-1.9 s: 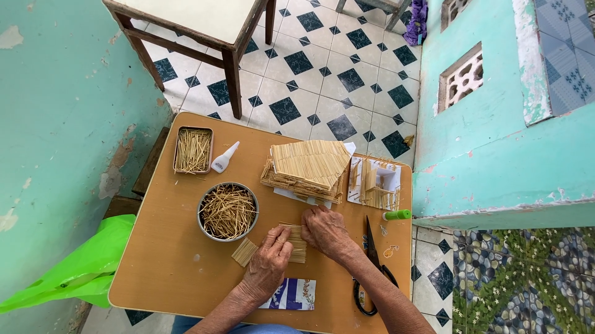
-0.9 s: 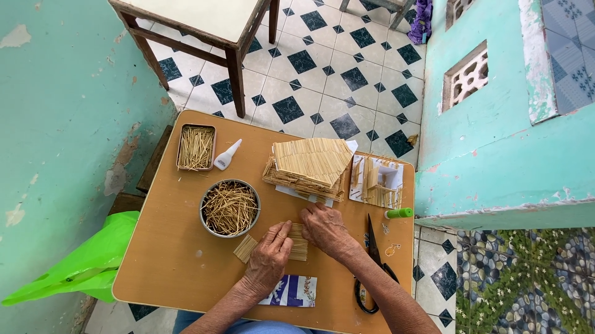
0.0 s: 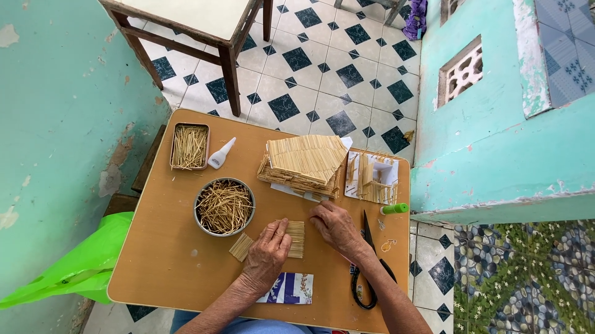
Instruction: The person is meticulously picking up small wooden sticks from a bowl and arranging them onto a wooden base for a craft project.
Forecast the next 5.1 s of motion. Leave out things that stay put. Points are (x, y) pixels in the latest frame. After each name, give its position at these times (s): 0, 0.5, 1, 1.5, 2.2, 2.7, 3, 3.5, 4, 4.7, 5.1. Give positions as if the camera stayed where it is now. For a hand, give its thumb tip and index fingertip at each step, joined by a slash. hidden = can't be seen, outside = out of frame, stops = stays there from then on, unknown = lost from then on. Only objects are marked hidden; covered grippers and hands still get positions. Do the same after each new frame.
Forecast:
left hand: (281, 241)/(287, 236) (280, 242)/(286, 235) (280, 242)/(286, 235) (276, 247)/(288, 234) (276, 243)/(286, 238) (278, 241)/(285, 235) (274, 240)/(284, 235) (281, 246)/(283, 240) (268, 258)/(281, 250) stops
right hand: (312, 216)/(311, 216) (308, 222)/(309, 223) (304, 219)/(306, 218) (307, 234)/(300, 221) (302, 236)/(300, 222) (296, 230)/(297, 210) (301, 235)/(294, 216) (303, 243)/(290, 219) (313, 242)/(302, 221) (300, 230)/(288, 218) (303, 234)/(290, 219)

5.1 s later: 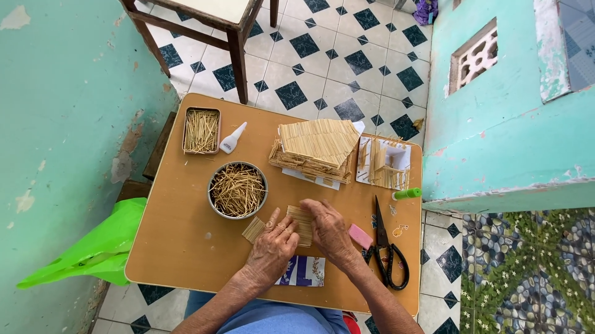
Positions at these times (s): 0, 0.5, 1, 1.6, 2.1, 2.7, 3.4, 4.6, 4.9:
single thin wooden stick: hidden hidden hidden hidden (293, 252) (276, 255) (265, 249) (279, 226) (265, 190)
left hand: (285, 241)/(295, 235) (287, 244)/(302, 225) (283, 243)/(295, 235) (286, 242)/(297, 232) (276, 249)/(283, 246) (268, 257)/(268, 252) (255, 252)/(255, 248) (276, 235)/(278, 225) (272, 244)/(275, 239)
right hand: (317, 217)/(303, 201) (294, 223)/(292, 209) (315, 225)/(306, 213) (296, 218)/(295, 208) (296, 226)/(294, 214) (288, 195)/(280, 183) (278, 198)/(270, 200) (281, 224)/(283, 222) (273, 189)/(275, 186)

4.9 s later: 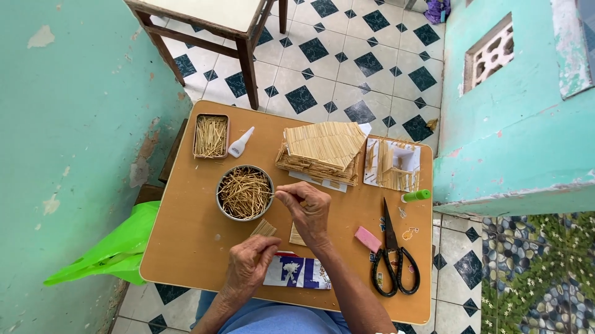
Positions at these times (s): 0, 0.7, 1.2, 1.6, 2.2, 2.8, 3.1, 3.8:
large flat panel of wooden sticks: (298, 232) (298, 232) (298, 232) (309, 234) (312, 236) (315, 236) (315, 235) (310, 235)
left hand: (277, 246)/(280, 241) (279, 249)/(282, 243) (288, 249)/(290, 235) (297, 234)/(306, 215) (298, 240)/(310, 217) (303, 239)/(312, 219) (311, 245)/(314, 221) (302, 249)/(309, 230)
right hand: (276, 192)/(278, 189) (267, 188)/(269, 186) (316, 204)/(317, 195) (318, 222)/(316, 203) (324, 229)/(320, 207) (326, 234)/(324, 215) (328, 230)/(322, 212) (325, 239)/(321, 220)

